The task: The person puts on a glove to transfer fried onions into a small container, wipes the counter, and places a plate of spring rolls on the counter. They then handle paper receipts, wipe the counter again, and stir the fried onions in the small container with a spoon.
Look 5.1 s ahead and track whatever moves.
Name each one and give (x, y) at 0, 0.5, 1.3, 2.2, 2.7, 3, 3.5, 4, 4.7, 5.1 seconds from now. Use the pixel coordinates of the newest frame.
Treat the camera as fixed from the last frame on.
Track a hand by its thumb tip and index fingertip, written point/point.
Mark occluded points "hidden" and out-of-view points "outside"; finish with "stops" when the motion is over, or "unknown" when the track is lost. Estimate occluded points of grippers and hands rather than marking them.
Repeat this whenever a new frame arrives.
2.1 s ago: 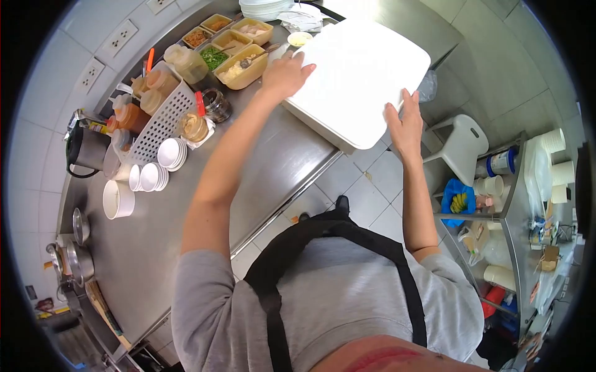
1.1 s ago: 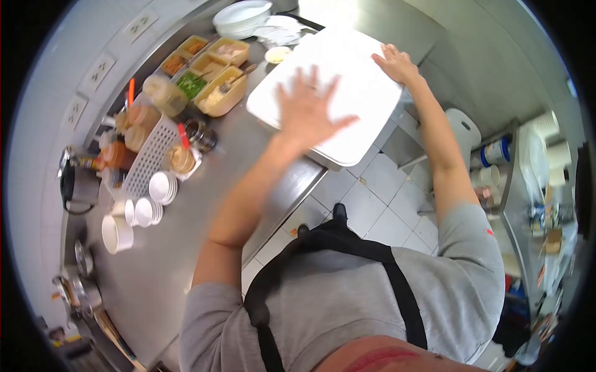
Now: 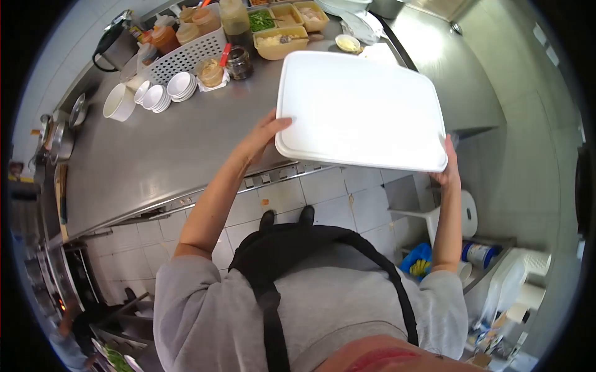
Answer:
large plastic container with white lid: (361, 112) (354, 173) (312, 273) hidden hidden hidden hidden hidden hidden hidden
left hand: (291, 117)/(291, 107) (268, 162)/(291, 114) (279, 228)/(277, 208) (226, 190)/(230, 158) (224, 183)/(228, 158) (227, 186)/(234, 161) (231, 178)/(245, 149) (360, 300)/(388, 286) (437, 336)/(450, 336) outside
right hand: (452, 134)/(428, 131) (394, 253)/(397, 239) (324, 316)/(323, 309) (237, 169)/(243, 162) (230, 155)/(233, 152) (248, 203)/(253, 198) (283, 310)/(284, 309) (281, 341)/(283, 340) (295, 332)/(296, 332) (331, 361)/(331, 360)

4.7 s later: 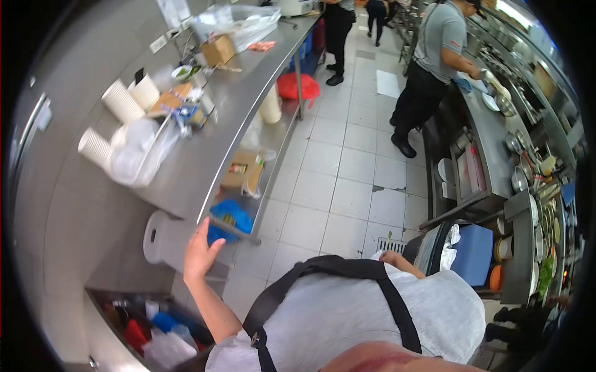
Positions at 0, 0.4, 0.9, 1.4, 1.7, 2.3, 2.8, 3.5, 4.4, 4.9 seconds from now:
crumpled pink cloth: (262, 46) (262, 46) (262, 46) (262, 46) (262, 46) (262, 47) (253, 60) (252, 58) stops
left hand: (222, 240)/(206, 216) (259, 148)/(257, 125) (269, 98)/(265, 88) (249, 81)/(244, 79) (244, 75)/(240, 76) (236, 84)/(235, 86) (233, 64)/(230, 66) (225, 77)/(227, 82) (271, 175)/(273, 175) (376, 224)/(375, 220)
right hand: (378, 260)/(377, 258) (365, 210)/(365, 208) (351, 114)/(352, 116) (307, 68)/(307, 70) (291, 48)/(292, 50) (253, 47)/(253, 45) (250, 58)/(247, 58) (251, 55)/(245, 56) (229, 95)/(219, 96) (208, 194)/(200, 204)

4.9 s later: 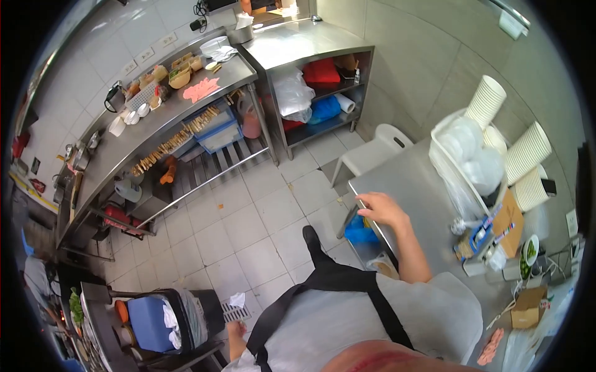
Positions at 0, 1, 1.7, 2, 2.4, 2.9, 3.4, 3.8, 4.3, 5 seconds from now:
left hand: (240, 318)/(244, 320) (238, 203)/(237, 205) (254, 63)/(254, 64) (247, 59)/(242, 59) (247, 60)/(240, 57) (244, 56)/(240, 59) stops
right hand: (361, 211)/(358, 196) (318, 143)/(319, 138) (311, 86)/(313, 85) (324, 36)/(326, 42) (326, 38)/(326, 42) (321, 38)/(323, 42) (321, 38)/(323, 42) outside outside outside

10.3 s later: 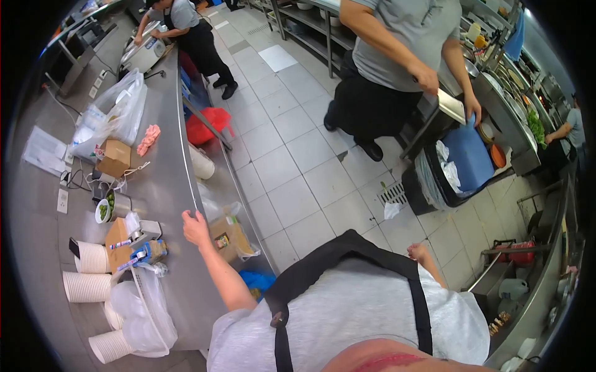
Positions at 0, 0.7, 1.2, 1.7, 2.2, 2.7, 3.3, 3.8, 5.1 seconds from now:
left hand: (197, 210)/(188, 211) (199, 206)/(186, 207) (197, 205)/(184, 207) (193, 209)/(185, 208) (194, 210)/(185, 208) (194, 210)/(186, 208) (195, 210)/(187, 208) (194, 208)/(185, 208) outside
right hand: (406, 246)/(406, 249) (399, 246)/(401, 251) (395, 242)/(396, 245) (395, 246)/(397, 248) (395, 249)/(395, 250) (392, 249)/(394, 250) (393, 252)/(395, 253) (393, 248)/(394, 252) (348, 214)/(351, 214)

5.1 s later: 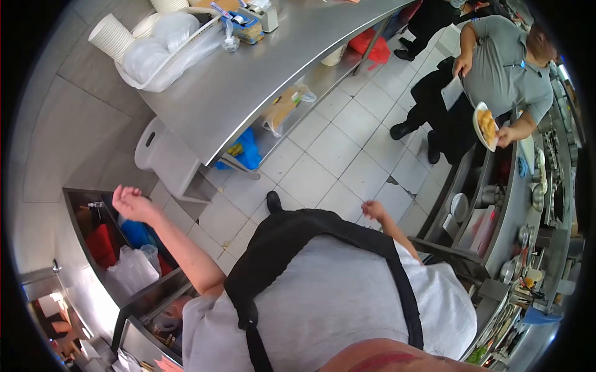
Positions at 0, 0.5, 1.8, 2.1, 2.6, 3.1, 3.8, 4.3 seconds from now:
white plate of spring rolls: (485, 126) (485, 126) (274, 57) (207, 106) (95, 258) (73, 289) (65, 294) (65, 295)
wooden clothespin: hidden hidden (146, 365) (146, 365) (146, 365) (148, 364) (75, 285) (58, 275)
left hand: (126, 189)/(121, 182) (93, 227)/(85, 230) (164, 230)/(152, 227) (151, 249)/(141, 246) (133, 333)/(129, 336) (150, 365)/(152, 366) (78, 288)/(78, 289) (77, 303)/(80, 301)
right hand: (361, 205)/(361, 208) (303, 146)/(301, 145) (274, 76)/(269, 75) (216, 122)/(217, 122) (112, 230)/(116, 230) (80, 265)/(84, 267) (71, 284)/(74, 285) (55, 278)/(56, 280)

